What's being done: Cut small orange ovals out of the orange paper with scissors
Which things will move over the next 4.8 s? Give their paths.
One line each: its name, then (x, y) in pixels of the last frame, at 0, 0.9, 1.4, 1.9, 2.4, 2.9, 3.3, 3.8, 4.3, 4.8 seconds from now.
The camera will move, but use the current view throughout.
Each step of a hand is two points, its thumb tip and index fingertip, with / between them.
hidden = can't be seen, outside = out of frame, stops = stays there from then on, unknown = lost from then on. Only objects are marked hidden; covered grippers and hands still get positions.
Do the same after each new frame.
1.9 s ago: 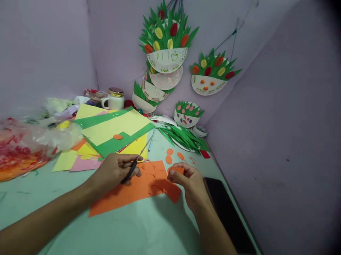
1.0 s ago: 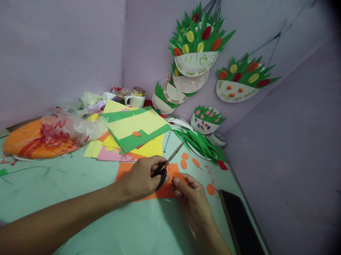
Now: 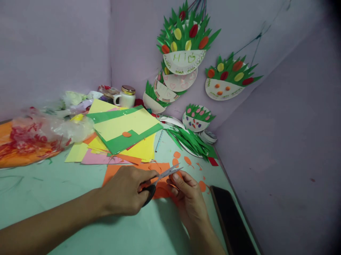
black-handled scissors: (157, 181) (155, 182) (152, 173) (156, 173) (156, 169) (159, 182) stops
small orange paper oval: (174, 176) (174, 177) (176, 175) (161, 190) (163, 181) (175, 174) stops
left hand: (147, 189)/(152, 191) (145, 188)/(153, 190) (146, 183)/(150, 187) (155, 190)/(161, 176) (161, 185)/(160, 171) (151, 193)/(153, 194) (150, 192)/(154, 192) (149, 192)/(150, 194) stops
right hand: (174, 173)/(173, 174) (173, 174)/(172, 176) (173, 174)/(173, 176) (150, 195)/(154, 198) (164, 177)/(164, 178) (178, 171)/(178, 171) stops

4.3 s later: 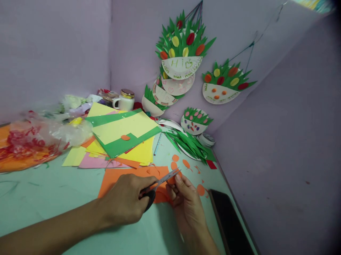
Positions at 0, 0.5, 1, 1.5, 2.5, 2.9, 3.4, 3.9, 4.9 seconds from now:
black-handled scissors: (157, 186) (156, 185) (154, 185) (153, 184) (153, 185) (152, 186) (150, 184) (147, 184) (149, 188)
small orange paper oval: (173, 178) (173, 179) (174, 179) (176, 179) (177, 181) (175, 181) (174, 180) (175, 183) (175, 188)
left hand: (146, 195)/(147, 198) (145, 195)/(149, 198) (144, 195)/(151, 198) (144, 193)/(152, 196) (142, 194)/(150, 200) (142, 195)/(151, 199) (139, 193)/(140, 197) (133, 191)/(137, 193) (136, 194)/(139, 196)
right hand: (176, 175)/(175, 174) (175, 174)/(175, 175) (176, 174)/(176, 176) (179, 174)/(176, 173) (179, 175)/(178, 175) (175, 176)/(175, 176) (174, 176)/(174, 177) (172, 180)/(173, 181) (170, 185)/(169, 186)

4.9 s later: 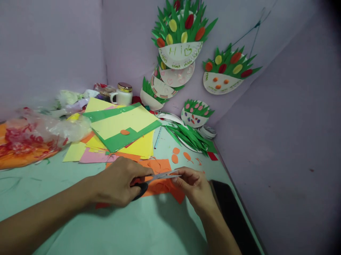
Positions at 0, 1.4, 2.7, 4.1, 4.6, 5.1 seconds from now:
black-handled scissors: (149, 180) (148, 180) (150, 165) (150, 162) stops
small orange paper oval: (175, 179) (173, 181) (157, 179) hidden hidden hidden
left hand: (136, 186)/(139, 187) (134, 184)/(138, 187) (154, 180)/(156, 168) (152, 177)/(155, 164) stops
right hand: (170, 177)/(169, 177) (169, 181)/(168, 182) (153, 179)/(158, 178) (175, 166)/(179, 181) (178, 167)/(187, 184) (179, 168)/(190, 186)

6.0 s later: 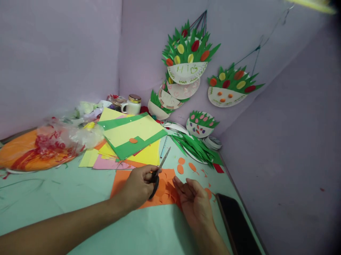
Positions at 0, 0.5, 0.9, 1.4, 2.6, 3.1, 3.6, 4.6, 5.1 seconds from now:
black-handled scissors: (157, 173) (157, 172) (157, 172) (157, 172) (160, 177) (158, 173) (159, 177) (165, 190) (166, 191)
small orange paper oval: hidden hidden hidden hidden (172, 184) (168, 188) (187, 177) (188, 180) (189, 180)
left hand: (158, 187)/(162, 173) (159, 185)/(161, 173) (159, 186)/(162, 172) (159, 186)/(162, 172) (168, 191)/(162, 179) (164, 189)/(162, 174) (164, 190)/(164, 183) (158, 198)/(166, 193) (156, 199)/(162, 199)
right hand: (186, 179)/(191, 187) (186, 178)/(185, 179) (186, 176)/(185, 180) (190, 171)/(176, 171) (174, 180)/(176, 183) (166, 185)/(168, 187) (182, 178)/(185, 181) (183, 179)/(182, 179) (182, 179)/(182, 177)

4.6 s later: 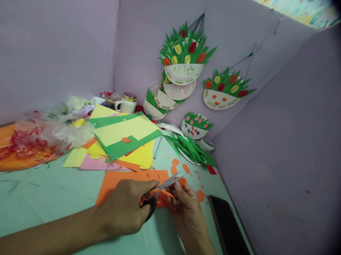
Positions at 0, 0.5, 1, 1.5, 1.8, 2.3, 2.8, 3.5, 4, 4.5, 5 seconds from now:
left hand: (148, 201)/(158, 196) (147, 203)/(153, 202) (150, 203)/(154, 203) (148, 202)/(153, 203) (148, 202)/(153, 204) (146, 203)/(149, 205) (144, 202)/(148, 205) (145, 200)/(145, 203) stops

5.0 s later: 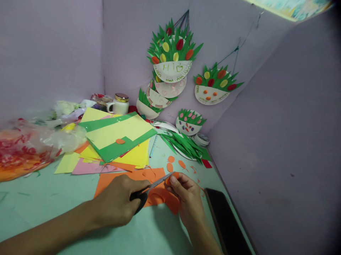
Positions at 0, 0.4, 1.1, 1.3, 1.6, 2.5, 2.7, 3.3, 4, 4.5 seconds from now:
black-handled scissors: (148, 189) (147, 185) (149, 190) (148, 190) (149, 189) (144, 170) (148, 178) (146, 174) (148, 188) (148, 189)
small orange paper oval: (173, 178) (172, 178) (167, 182) (166, 183) (165, 183) (157, 189) (150, 198) (157, 190) (173, 182) (171, 181)
left hand: (138, 199)/(139, 204) (140, 194)/(144, 196) (140, 198)/(148, 198) (140, 198)/(145, 200) (138, 199)/(141, 202) (146, 184)/(147, 171) (148, 194)/(154, 179) (151, 189)/(153, 174) (138, 198)/(149, 192) (137, 198)/(145, 198)
right hand: (171, 176)/(170, 180) (174, 175)/(171, 180) (167, 178)/(164, 182) (167, 178)/(163, 182) (165, 178)/(163, 183) (151, 192)/(153, 196) (141, 203)/(147, 209) (150, 188)/(151, 190) (164, 181)/(164, 188) (163, 181)/(164, 187)

